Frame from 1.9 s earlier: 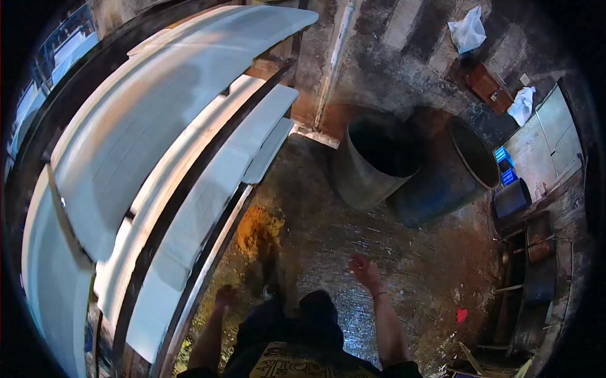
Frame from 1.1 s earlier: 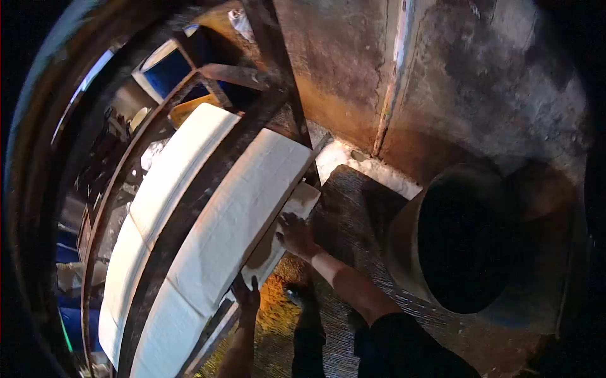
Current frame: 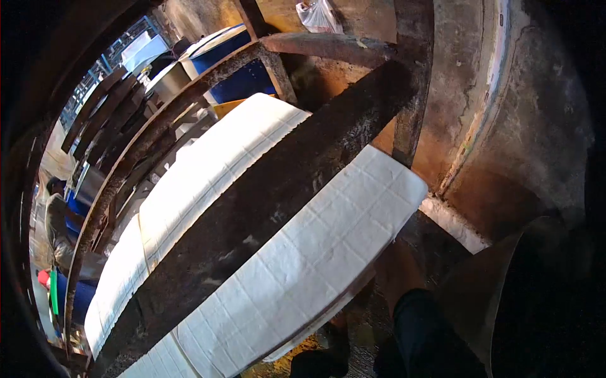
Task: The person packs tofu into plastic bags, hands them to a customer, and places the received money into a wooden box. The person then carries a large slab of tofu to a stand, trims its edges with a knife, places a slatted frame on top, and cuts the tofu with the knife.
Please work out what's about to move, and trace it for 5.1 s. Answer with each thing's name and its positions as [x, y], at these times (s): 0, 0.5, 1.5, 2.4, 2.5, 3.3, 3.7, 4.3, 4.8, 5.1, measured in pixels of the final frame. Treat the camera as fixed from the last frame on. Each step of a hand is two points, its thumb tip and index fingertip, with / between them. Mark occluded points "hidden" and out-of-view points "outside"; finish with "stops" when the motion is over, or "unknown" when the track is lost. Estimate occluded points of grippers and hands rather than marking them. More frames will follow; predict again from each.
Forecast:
large white tofu slab: [303, 336] [330, 377] hidden hidden hidden hidden hidden hidden hidden hidden
left hand: [240, 327]/[231, 319] outside unknown
right hand: [349, 217]/[354, 209] [363, 296]/[363, 274] unknown

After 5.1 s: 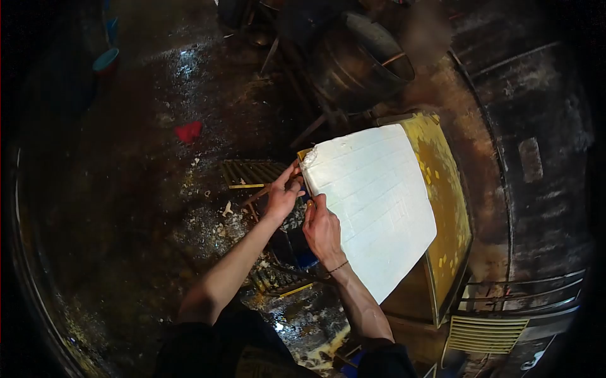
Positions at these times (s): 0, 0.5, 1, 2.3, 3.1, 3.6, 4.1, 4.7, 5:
black-handled knife: [310, 195] [335, 246] [362, 315] [431, 271] [432, 253] [404, 285] [377, 311] [373, 303] [339, 270]
white tofu trimmings: hidden [315, 202] [342, 286] hidden hidden hidden hidden hidden hidden
white tofu trimmings: hidden hidden hidden hidden hidden [405, 273] [382, 305] [319, 197] [264, 201]
left hand: [299, 178]/[296, 158] [317, 196]/[312, 192] [352, 279]/[348, 277] [419, 269]/[430, 259] [437, 248]/[436, 244] [411, 272]/[411, 266] [383, 304]/[381, 297] [331, 193]/[331, 202] [274, 187]/[275, 197]
right hand: [311, 203]/[316, 201] [333, 252]/[337, 250] [364, 319]/[365, 313] [428, 277]/[427, 272] [427, 257]/[430, 255] [395, 293]/[405, 290] [367, 321]/[380, 315] [364, 319]/[372, 310] [328, 290]/[338, 282]

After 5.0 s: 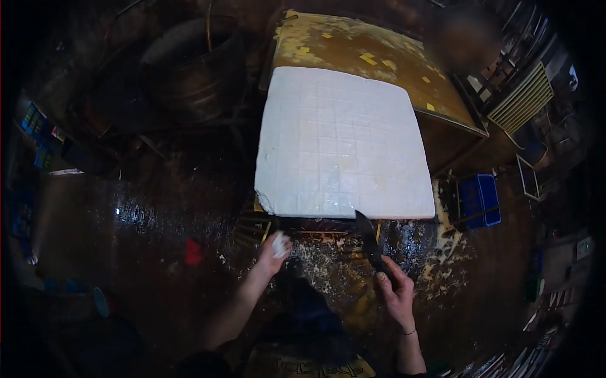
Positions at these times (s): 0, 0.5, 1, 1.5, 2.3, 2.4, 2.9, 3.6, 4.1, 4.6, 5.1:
black-handled knife: [372, 249] [298, 124] [259, 80] [257, 96] [242, 216] [241, 252] [312, 349] [355, 312] [386, 302] [432, 281] [494, 240]
yellow slatted frame: [252, 227] [252, 227] [252, 227] [252, 227] [252, 227] [252, 227] [252, 227] [258, 240] [262, 227] [270, 207] [284, 168]
white tofu trimmings: hidden hidden hidden [270, 86] [247, 186] [253, 234] [324, 233] hidden hidden hidden hidden
left hand: [272, 231]/[281, 233] [248, 157]/[247, 160] [272, 91]/[273, 83] [268, 80]/[271, 80] [252, 175]/[256, 178] [253, 215]/[256, 225] [297, 227]/[289, 238] [264, 228]/[258, 222] unknown
right hand: [381, 272]/[382, 255] [298, 138]/[303, 131] [254, 87]/[260, 85] [253, 103]/[258, 100] [236, 227]/[242, 218] [236, 268]/[243, 262] [304, 360]/[309, 357] [351, 320]/[356, 315] unknown

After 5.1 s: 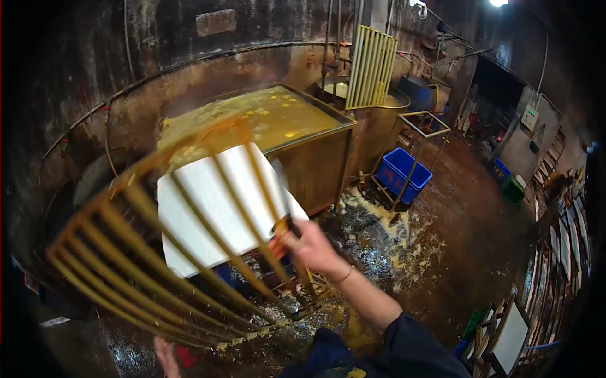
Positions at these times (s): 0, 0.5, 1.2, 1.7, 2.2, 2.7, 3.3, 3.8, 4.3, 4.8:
black-handled knife: [287, 203] [319, 186] [305, 201] [303, 199] [304, 198] [308, 197] [307, 198] [295, 191] [257, 218] [244, 128]
yellow slatted frame: [180, 246] [234, 201] [225, 214] [225, 213] [226, 214] [229, 215] [229, 213] [223, 211] [229, 206] [229, 206]
left hand: [157, 335]/[148, 329] [172, 222]/[177, 227] [175, 223]/[173, 219] [177, 220]/[175, 217] [178, 224]/[172, 221] [186, 281]/[184, 283] [187, 278]/[188, 280] [194, 261]/[177, 257] [233, 231]/[234, 231] [226, 203]/[212, 186]
right hand: [276, 228]/[275, 231] [317, 196]/[314, 193] [301, 213]/[303, 206] [300, 211]/[302, 205] [299, 211]/[301, 203] [298, 214]/[299, 207] [298, 212]/[297, 206] [296, 207]/[291, 196] [263, 213]/[264, 204] [241, 128]/[244, 127]

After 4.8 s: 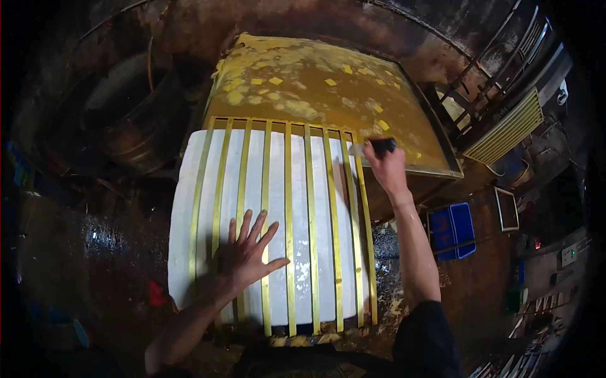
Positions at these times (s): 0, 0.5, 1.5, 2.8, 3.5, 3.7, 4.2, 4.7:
black-handled knife: [371, 147] [366, 234] [344, 309] [283, 219] [255, 148] [252, 312] [234, 127] [192, 166]
left hand: [285, 259]/[274, 220] [283, 260]/[272, 220] [287, 259]/[268, 219] [196, 207]/[192, 186] stops
right hand: [368, 145]/[370, 143] [360, 235]/[366, 232] [338, 304]/[340, 300] [280, 216]/[286, 214] [249, 153]/[255, 151] [248, 306]/[253, 308] [226, 135]/[231, 133] [185, 168]/[191, 168]

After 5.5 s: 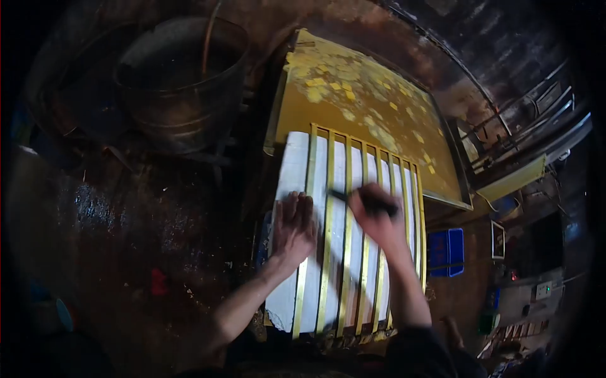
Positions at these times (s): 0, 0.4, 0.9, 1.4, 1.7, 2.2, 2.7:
black-handled knife: [358, 200] [321, 165] [300, 353] [398, 153] [414, 130] outside [247, 307]
yellow slatted frame: [361, 232] [361, 232] [361, 232] [353, 235] [358, 214] [260, 349] [235, 289]
left hand: [311, 221]/[307, 197] [310, 234]/[293, 199] [252, 351]/[218, 313] [320, 350]/[319, 343] [333, 348]/[334, 338] [208, 372]/[210, 366] outside
right hand: [344, 200]/[349, 201] [311, 168]/[317, 166] [301, 352]/[305, 349] [395, 157]/[397, 156] [412, 133]/[410, 130] outside [248, 316]/[251, 309]

